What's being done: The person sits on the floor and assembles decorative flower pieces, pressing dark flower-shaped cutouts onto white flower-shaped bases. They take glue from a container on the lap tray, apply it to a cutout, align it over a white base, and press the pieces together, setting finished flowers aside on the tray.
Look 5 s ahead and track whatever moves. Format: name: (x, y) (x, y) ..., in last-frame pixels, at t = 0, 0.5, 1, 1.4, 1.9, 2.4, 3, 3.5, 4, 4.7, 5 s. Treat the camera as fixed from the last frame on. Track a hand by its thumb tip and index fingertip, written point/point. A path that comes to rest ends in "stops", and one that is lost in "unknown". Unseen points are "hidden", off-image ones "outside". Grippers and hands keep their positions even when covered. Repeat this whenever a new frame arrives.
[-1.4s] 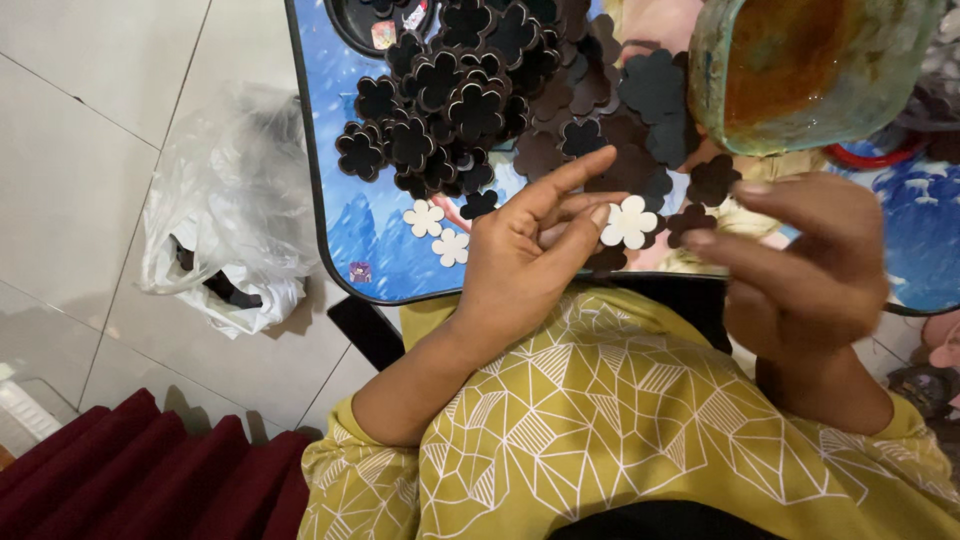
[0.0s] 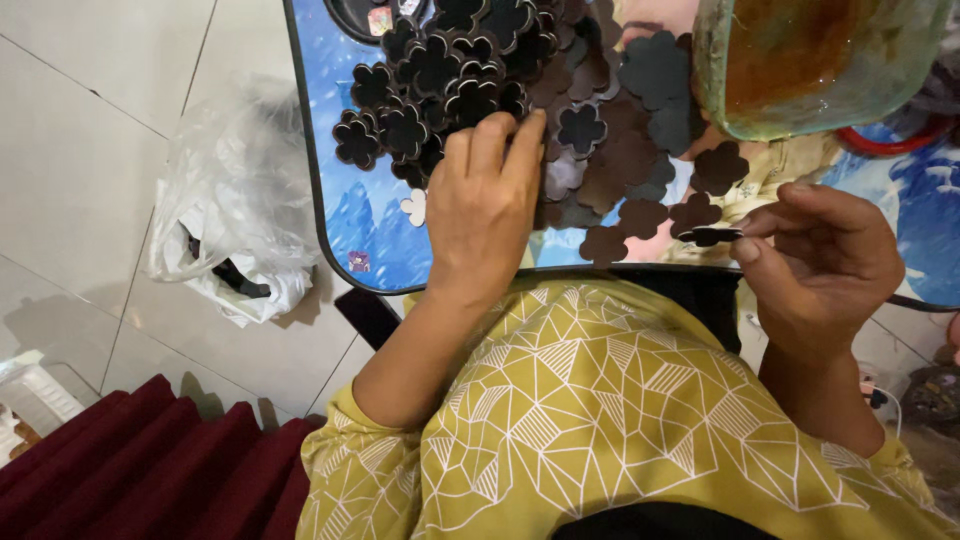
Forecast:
black and white layered flower piece: (708, 235) (703, 228) (668, 240) (649, 239) (642, 241) (639, 244) (638, 241) (624, 238) stops
left hand: (536, 150)/(539, 106) (594, 207)/(598, 185) (601, 223)/(628, 197) (600, 222)/(633, 188) (607, 229)/(636, 192) (606, 230)/(633, 190) (626, 257)/(630, 182) (615, 242)/(617, 180) (616, 245)/(617, 177) (620, 246)/(621, 179) (622, 251)/(616, 175)
right hand: (748, 240)/(794, 201) (741, 233)/(782, 186) (707, 241)/(729, 216) (693, 239)/(710, 206) (683, 240)/(702, 208) (676, 239)/(693, 212) (677, 238)/(692, 208) (687, 233)/(695, 200) (658, 245)/(674, 202) stops

